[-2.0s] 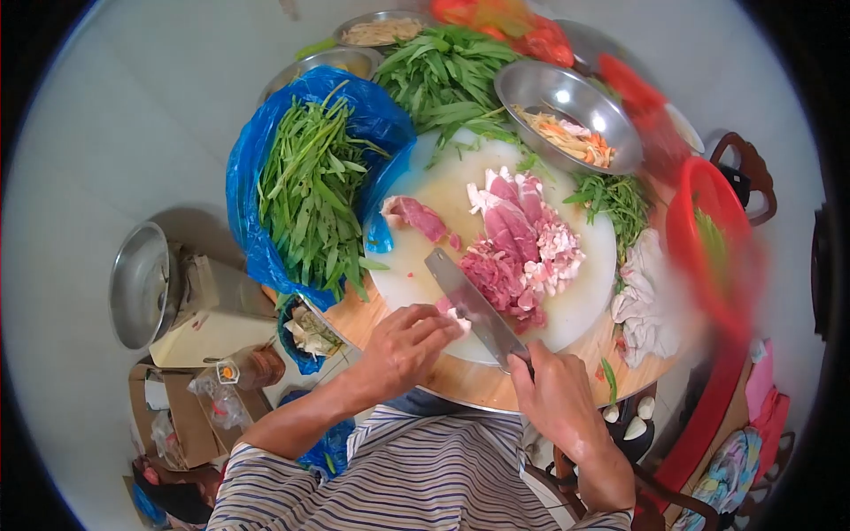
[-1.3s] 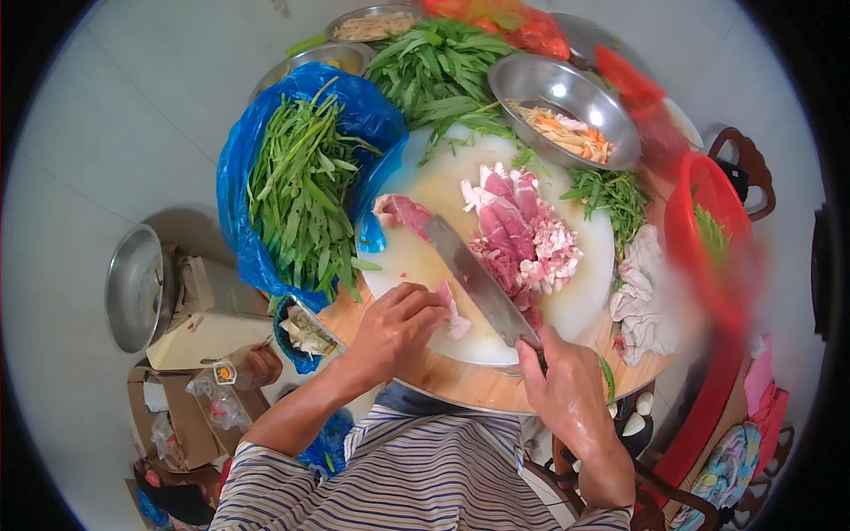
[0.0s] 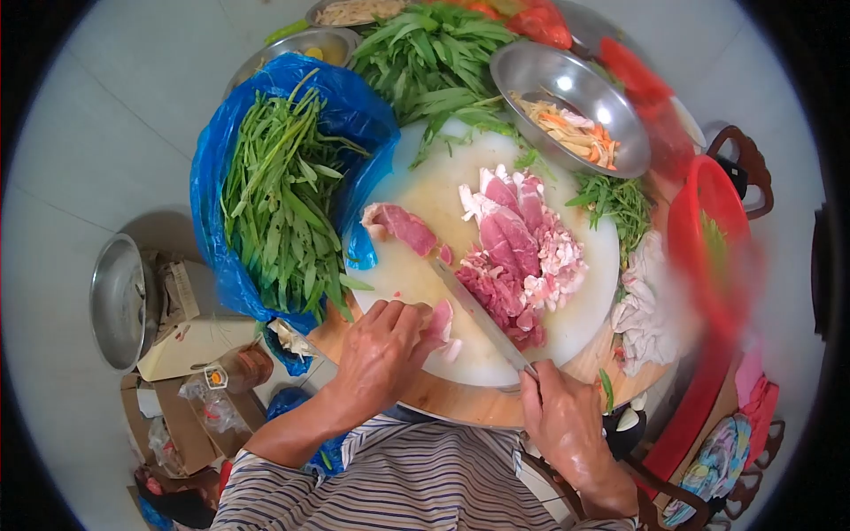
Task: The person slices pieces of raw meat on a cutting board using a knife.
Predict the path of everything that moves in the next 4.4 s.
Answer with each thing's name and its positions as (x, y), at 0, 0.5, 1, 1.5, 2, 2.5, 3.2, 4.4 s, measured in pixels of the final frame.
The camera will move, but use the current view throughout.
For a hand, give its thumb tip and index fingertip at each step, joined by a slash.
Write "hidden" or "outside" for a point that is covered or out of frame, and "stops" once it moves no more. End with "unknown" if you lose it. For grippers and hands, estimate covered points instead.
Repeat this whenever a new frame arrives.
steel cleaver: (478, 313) (489, 322) (492, 331) (477, 333) (466, 346) (447, 332) (458, 347) (420, 313)
small piece of fatty raw meat: (440, 328) (444, 331) (450, 394) (450, 344) (454, 347) (448, 344) (455, 350) (433, 332)
left hand: (434, 340)/(429, 317) (433, 338)/(440, 323) (438, 380)/(449, 361) (429, 371)/(458, 352) (432, 371)/(458, 352) (426, 375)/(453, 354) (429, 372)/(455, 349) (422, 373)/(443, 354)
right hand: (520, 383)/(538, 384) (532, 385)/(546, 388) (538, 398)/(551, 395) (527, 402)/(540, 398) (509, 415)/(524, 411) (491, 405)/(501, 401) (508, 426)/(515, 420) (477, 392)/(483, 384)

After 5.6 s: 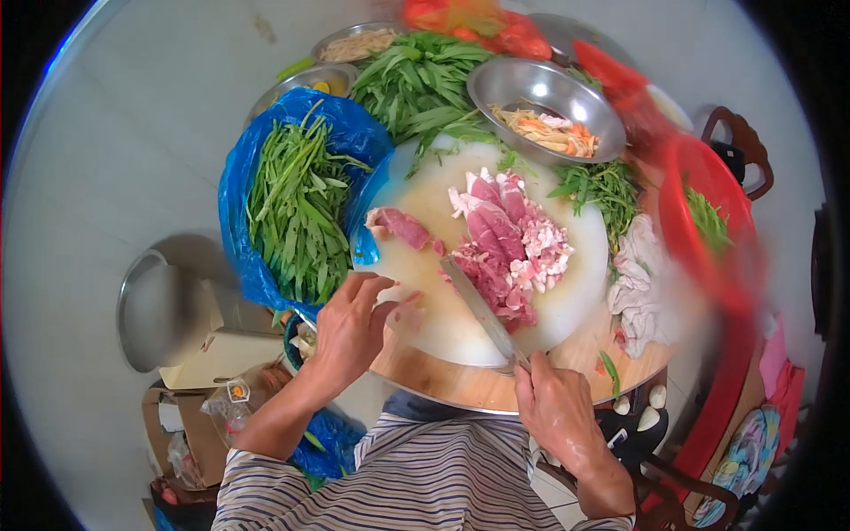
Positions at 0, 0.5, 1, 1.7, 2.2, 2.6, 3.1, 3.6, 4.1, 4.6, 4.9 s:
steel cleaver: (477, 307) (466, 308) (455, 307) (469, 283) (478, 296) (441, 313) (457, 333) (453, 326) (442, 327) (420, 309) (444, 309)
small piece of fatty raw meat: (405, 316) (442, 319) (431, 318) (436, 321) (440, 318) (439, 323) (444, 325) (444, 325) (440, 326) stops
left hand: (392, 305)/(386, 283) (438, 348)/(448, 335) (427, 361)/(444, 350) (416, 354)/(432, 331) (428, 350)/(441, 333) (430, 353)/(441, 337) (426, 354)/(444, 332) (427, 355)/(441, 334) (426, 356)/(445, 331) (424, 364)/(444, 338) (415, 344)/(423, 335)
right hand: (518, 373)/(533, 376) (509, 367)/(525, 372) (499, 372)/(517, 372) (510, 358)/(527, 363) (520, 360)/(536, 363) (494, 367)/(510, 370) (514, 393)/(522, 384) (509, 383)/(516, 374) (503, 390)/(510, 378) (479, 367)/(489, 361) (497, 371)/(510, 371)

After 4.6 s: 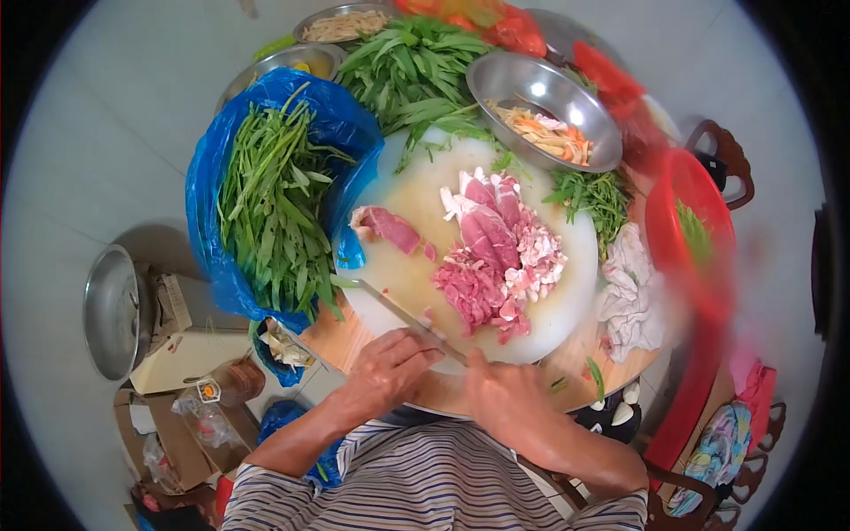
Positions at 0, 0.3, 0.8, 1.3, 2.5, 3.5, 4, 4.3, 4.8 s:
steel cleaver: (412, 320) (440, 321) (449, 349) (440, 341) (426, 334) (408, 298) (437, 344) (440, 336) (531, 311)
small piece of fatty raw meat: (432, 335) (430, 341) (438, 345) (433, 342) (435, 342) (438, 345) (431, 339) (424, 338) (456, 333)
left hand: (416, 375)/(439, 351) (407, 357)/(418, 349) (421, 372)/(438, 355) (422, 377)/(433, 360) (416, 369)/(431, 357) (432, 357)/(434, 348) (425, 352)/(428, 345) (423, 346)/(425, 332) (453, 346)/(459, 316)
right hand: (475, 380)/(485, 373) (497, 387)/(508, 385) (506, 408)/(514, 396) (501, 401)/(506, 388) (481, 398)/(491, 390) (452, 359)/(468, 357) (486, 408)/(501, 402) (488, 395)/(504, 390) (533, 388)/(536, 381)

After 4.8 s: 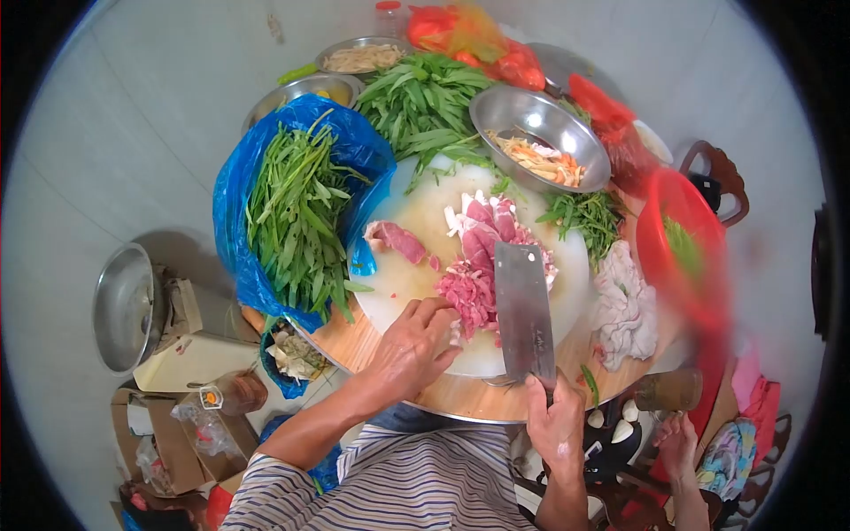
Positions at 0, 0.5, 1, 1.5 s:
steel cleaver: (523, 312) (526, 315) (614, 329) (543, 321)
left hand: (453, 345)/(459, 316) (444, 323)/(457, 309) (528, 279)/(542, 257) (504, 313)/(508, 298)
right hand: (526, 382)/(530, 378) (522, 385)/(526, 384) (578, 386)/(567, 394) (565, 382)/(573, 389)

